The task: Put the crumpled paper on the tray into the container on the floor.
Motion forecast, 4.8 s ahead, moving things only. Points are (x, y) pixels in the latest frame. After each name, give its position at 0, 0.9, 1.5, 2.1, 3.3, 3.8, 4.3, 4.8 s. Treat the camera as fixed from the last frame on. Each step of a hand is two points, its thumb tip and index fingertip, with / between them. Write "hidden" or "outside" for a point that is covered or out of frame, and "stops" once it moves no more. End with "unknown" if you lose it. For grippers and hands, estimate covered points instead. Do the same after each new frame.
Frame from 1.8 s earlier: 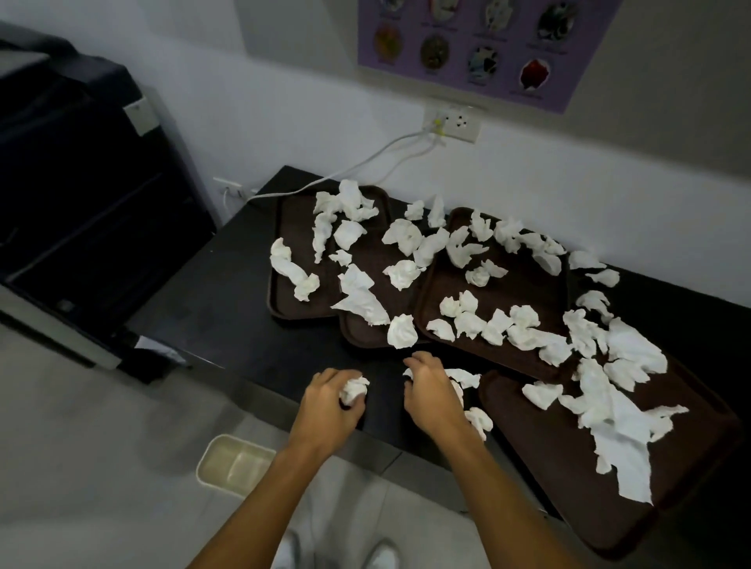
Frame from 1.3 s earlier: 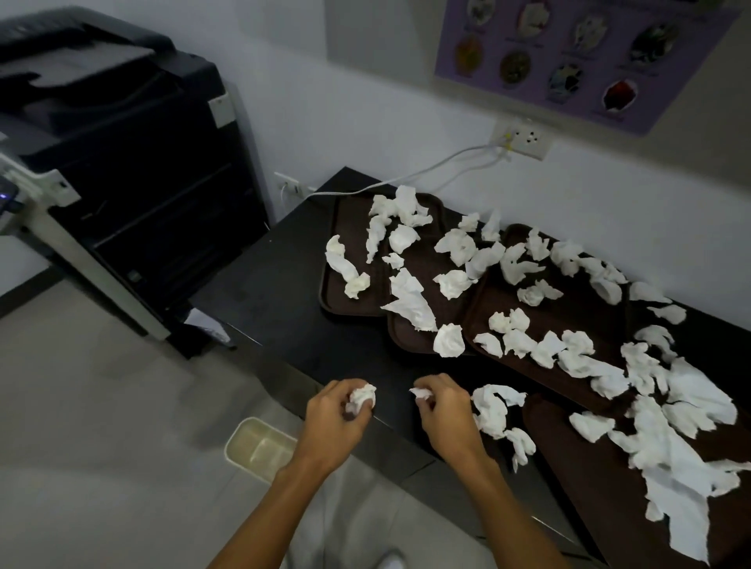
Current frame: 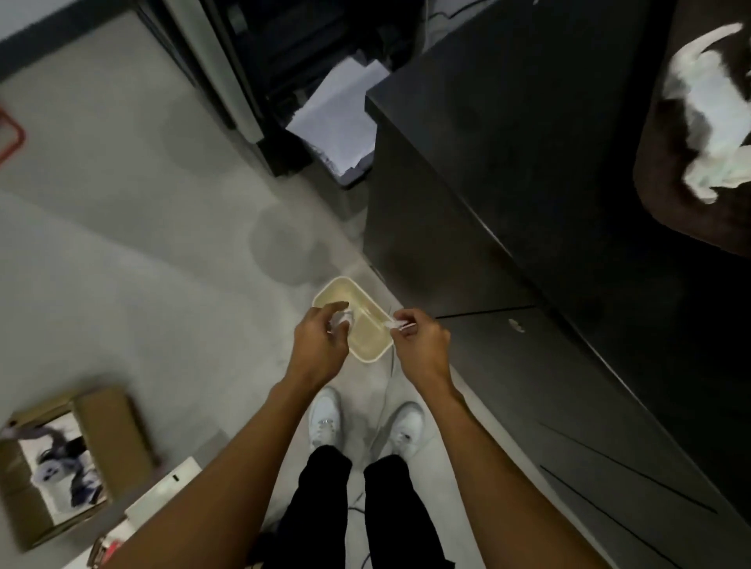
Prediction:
crumpled white paper: (341, 318) (338, 332) (358, 331) (358, 331) hidden hidden hidden hidden
small white paper scrap: (398, 324) (368, 334) hidden hidden hidden hidden hidden hidden
left hand: (346, 321)/(346, 306) (340, 333)/(340, 324) (363, 335)/(358, 321) (347, 326)/(349, 315) (723, 483)/outside outside outside outside
right hand: (400, 333)/(398, 321) (367, 340)/(368, 326) (380, 338)/(389, 313) (369, 338)/(381, 315) outside outside outside outside

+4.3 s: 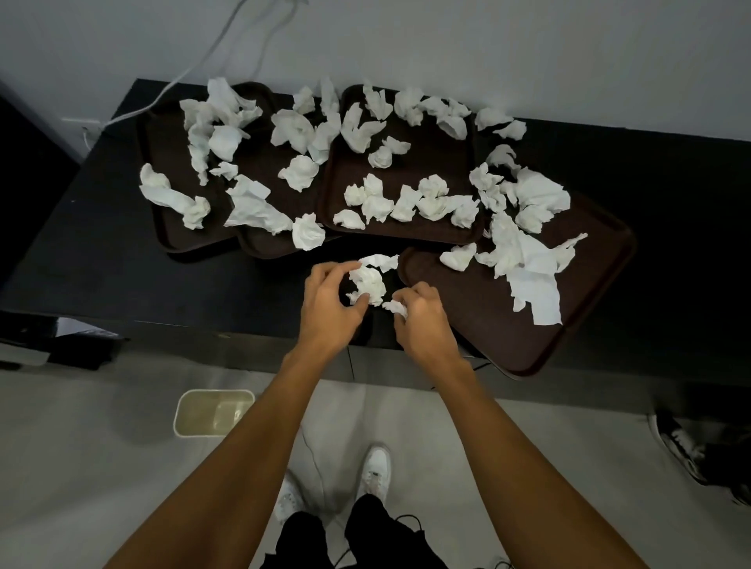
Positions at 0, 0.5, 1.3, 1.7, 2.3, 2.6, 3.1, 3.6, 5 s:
crumpled white paper: (368, 280) (364, 284) (145, 341) (73, 393) (134, 415) (172, 421) (189, 422) (220, 408) hidden
small crumpled white paper: (395, 307) (402, 303) (150, 341) (70, 387) (147, 400) (189, 403) hidden hidden hidden
left hand: (368, 299)/(359, 267) (370, 298)/(365, 276) (132, 355)/(119, 338) (59, 407)/(46, 398) (129, 420)/(117, 414) (167, 424)/(160, 421) (185, 427)/(179, 422) (220, 410)/(212, 407) (37, 348)/(40, 333)
right hand: (405, 319)/(398, 299) (409, 311)/(403, 294) (180, 339)/(177, 323) (108, 380)/(102, 369) (168, 398)/(165, 392) (202, 403)/(200, 398) (230, 415)/(227, 402) (236, 428)/(238, 389) (62, 348)/(56, 323)

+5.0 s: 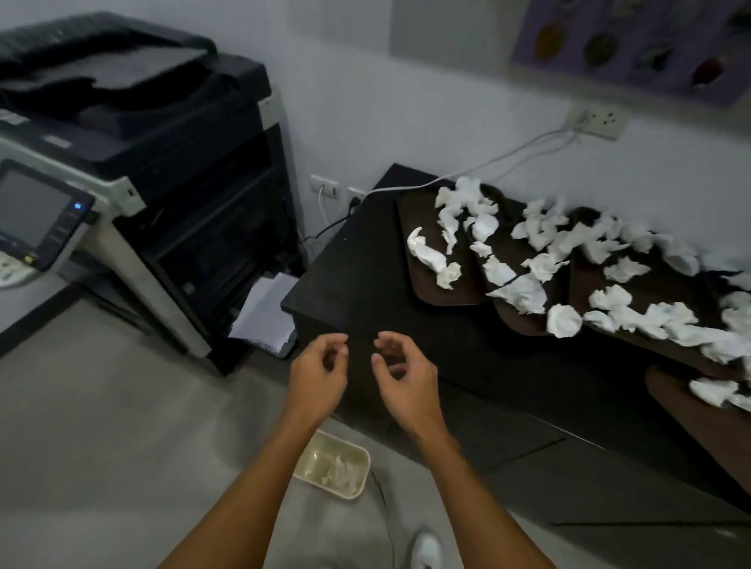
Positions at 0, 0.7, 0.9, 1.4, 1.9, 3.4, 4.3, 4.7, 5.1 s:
long crumpled white paper: (522, 293) (522, 293) (522, 293) (527, 297) (523, 305) (344, 350) (302, 426) (300, 445) (297, 463)
round crumpled white paper: (563, 320) (563, 320) (563, 320) (561, 319) (579, 315) (398, 353) (335, 413) (329, 432) (326, 464)
left hand: (344, 351)/(347, 339) (535, 297)/(539, 286) (550, 289)/(555, 278) (544, 306)/(545, 281) (540, 315)/(540, 294) (353, 352)/(349, 342) (303, 420)/(302, 416) (302, 438)/(299, 436) (298, 458)/(296, 454)
right hand: (376, 359)/(380, 336) (580, 314)/(589, 289) (579, 310)/(589, 284) (568, 327)/(556, 312) (587, 320)/(578, 305) (404, 357)/(404, 340) (340, 417)/(339, 407) (329, 434)/(331, 427) (323, 473)/(324, 456)

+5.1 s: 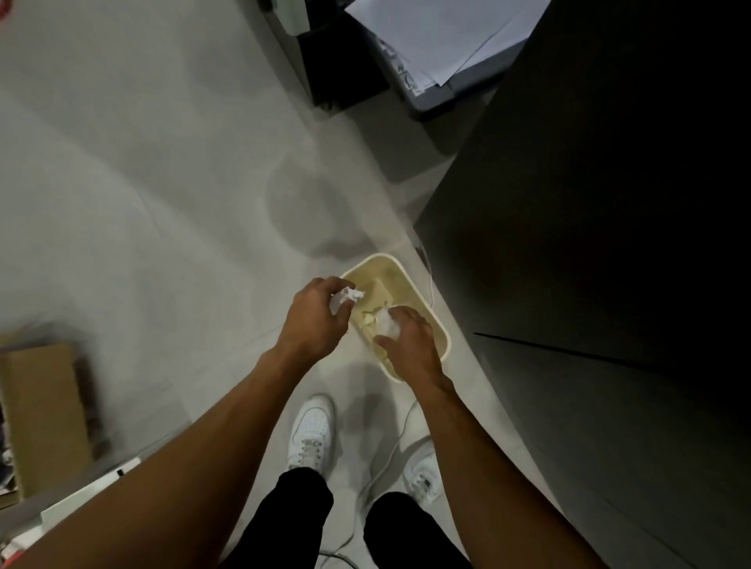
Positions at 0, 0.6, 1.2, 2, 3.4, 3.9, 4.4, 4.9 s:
long crumpled white paper: (347, 297) (384, 302) hidden hidden hidden hidden hidden hidden
left hand: (354, 298)/(352, 288) (387, 312)/(385, 290) (371, 311)/(378, 297) unknown
right hand: (376, 333)/(389, 311) (415, 343)/(437, 310) (421, 328)/(452, 288) unknown

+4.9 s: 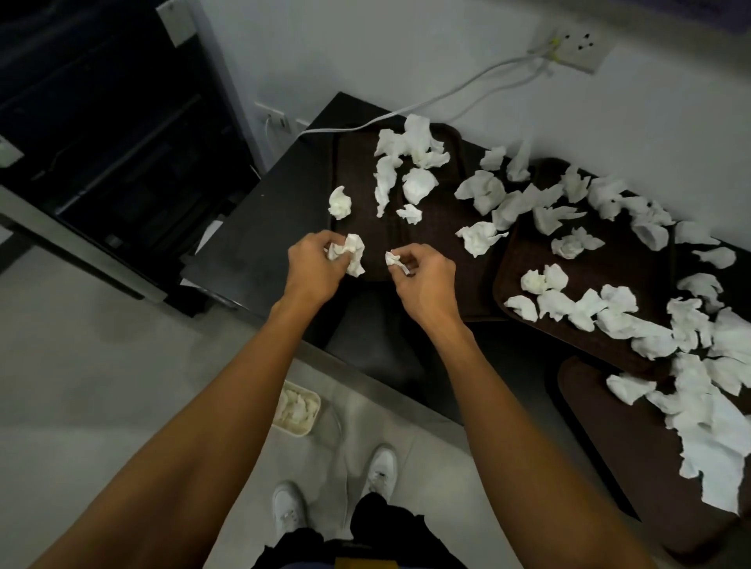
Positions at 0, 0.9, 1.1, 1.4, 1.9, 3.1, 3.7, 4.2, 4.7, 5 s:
twisted crumpled white paper: (350, 253) (194, 373) (200, 391) (214, 403) (243, 406) (284, 406) hidden hidden hidden hidden
small crumpled white paper: (397, 260) (221, 372) (222, 384) (254, 387) (284, 401) hidden hidden hidden hidden hidden
left hand: (347, 254)/(343, 244) (180, 379)/(174, 372) (191, 395)/(186, 389) (216, 405)/(208, 406) (244, 406)/(237, 407) (276, 413)/(276, 404) (229, 401)/(235, 394) (237, 346)/(246, 334) (391, 317)/(400, 300) (489, 307)/(497, 291)
right hand: (395, 267)/(393, 258) (220, 378)/(216, 362) (223, 387)/(218, 380) (253, 390)/(250, 385) (284, 404)/(281, 400) (301, 410)/(305, 396) (252, 405)/(256, 380) (265, 364)/(276, 328) (418, 343)/(440, 306) (527, 339)/(545, 306)

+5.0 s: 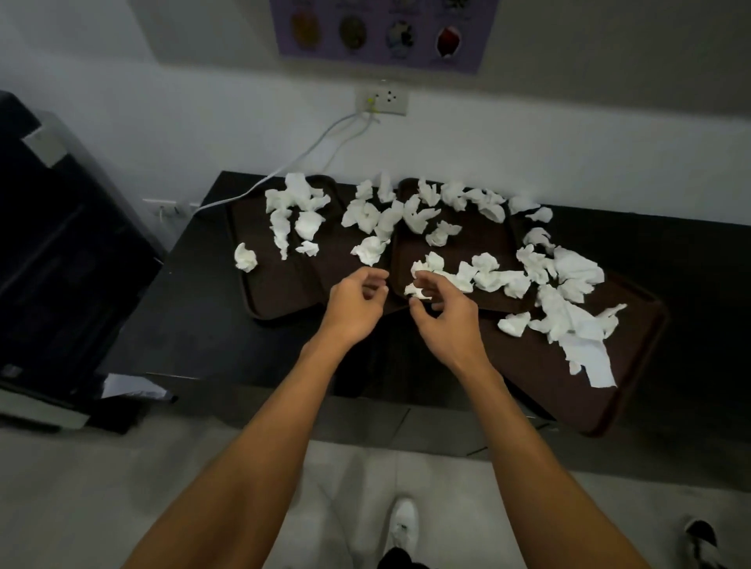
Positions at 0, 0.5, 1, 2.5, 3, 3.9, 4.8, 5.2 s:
small crumpled white paper: (415, 292) (421, 287) (408, 276) (242, 359) (110, 447) (189, 492) (219, 493) hidden
crumpled white paper: (439, 282) (439, 282) (443, 280) (302, 345) (169, 420) (236, 461) hidden hidden
left hand: (383, 289)/(386, 276) (433, 290)/(418, 278) (418, 280)/(411, 269) (246, 363)/(246, 343) (112, 447)/(104, 433) (192, 487)/(185, 487) (221, 489)/(215, 488) (249, 491)/(245, 481)
right hand: (414, 300)/(417, 273) (454, 289)/(456, 266) (447, 283)/(444, 265) (286, 358)/(291, 340) (145, 438)/(141, 422) (226, 468)/(226, 460) (269, 477)/(266, 453) (273, 475)/(266, 451)

